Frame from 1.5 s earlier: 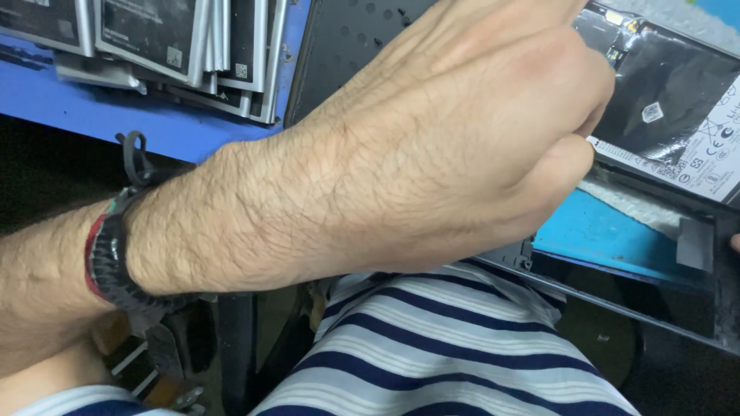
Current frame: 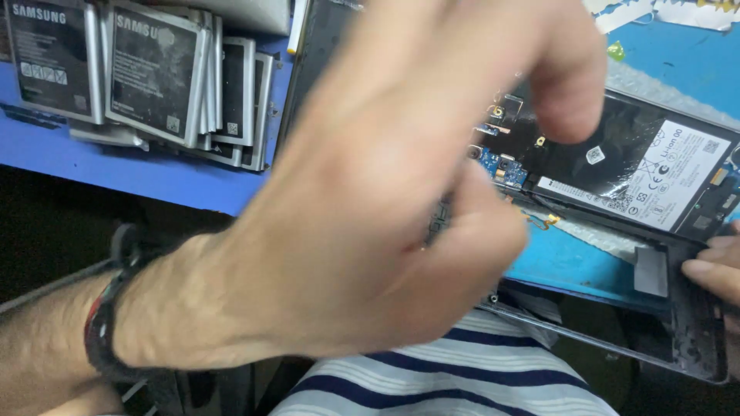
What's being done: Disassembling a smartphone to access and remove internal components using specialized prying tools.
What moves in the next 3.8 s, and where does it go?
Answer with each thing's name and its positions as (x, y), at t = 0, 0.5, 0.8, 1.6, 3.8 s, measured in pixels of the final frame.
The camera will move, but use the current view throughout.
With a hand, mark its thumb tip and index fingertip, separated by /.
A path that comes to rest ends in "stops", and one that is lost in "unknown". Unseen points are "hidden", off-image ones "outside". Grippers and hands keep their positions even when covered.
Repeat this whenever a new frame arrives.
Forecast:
dark phone midframe housing: hidden hidden hidden (627, 247) (536, 264)
left hand: (428, 197)/(451, 190) (317, 334)/(311, 348) outside/(516, 317) (581, 340)/(653, 282) (510, 307)/(601, 313)

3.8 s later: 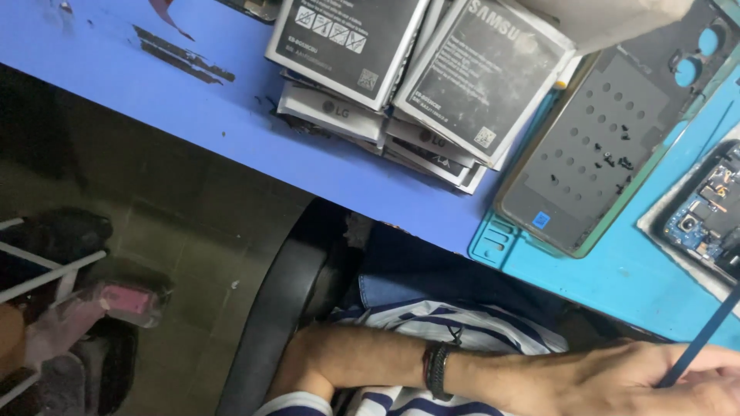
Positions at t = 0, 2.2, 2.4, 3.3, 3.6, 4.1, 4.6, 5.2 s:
dark phone midframe housing: (711, 329) outside outside outside outside outside outside outside
left hand: (703, 370)/outside outside outside outside outside outside outside outside

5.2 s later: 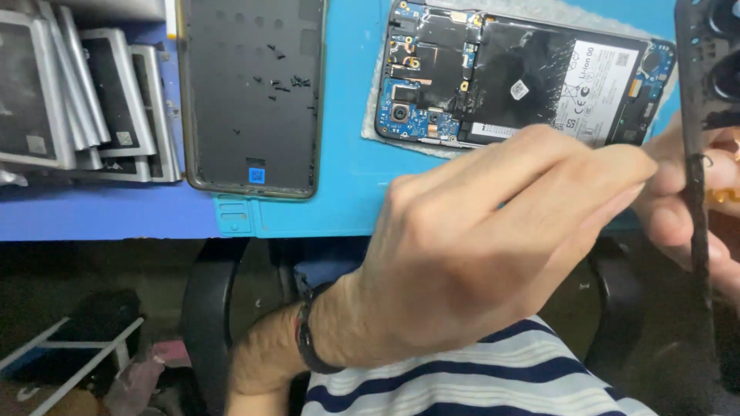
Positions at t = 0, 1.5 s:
dark phone midframe housing: (708, 173) (701, 151)
orange flex cable with side button: (724, 191) (701, 168)
left hand: (600, 152)/(626, 191) (639, 219)/(617, 223)
right hand: (676, 160)/(668, 156) (657, 154)/(626, 158)

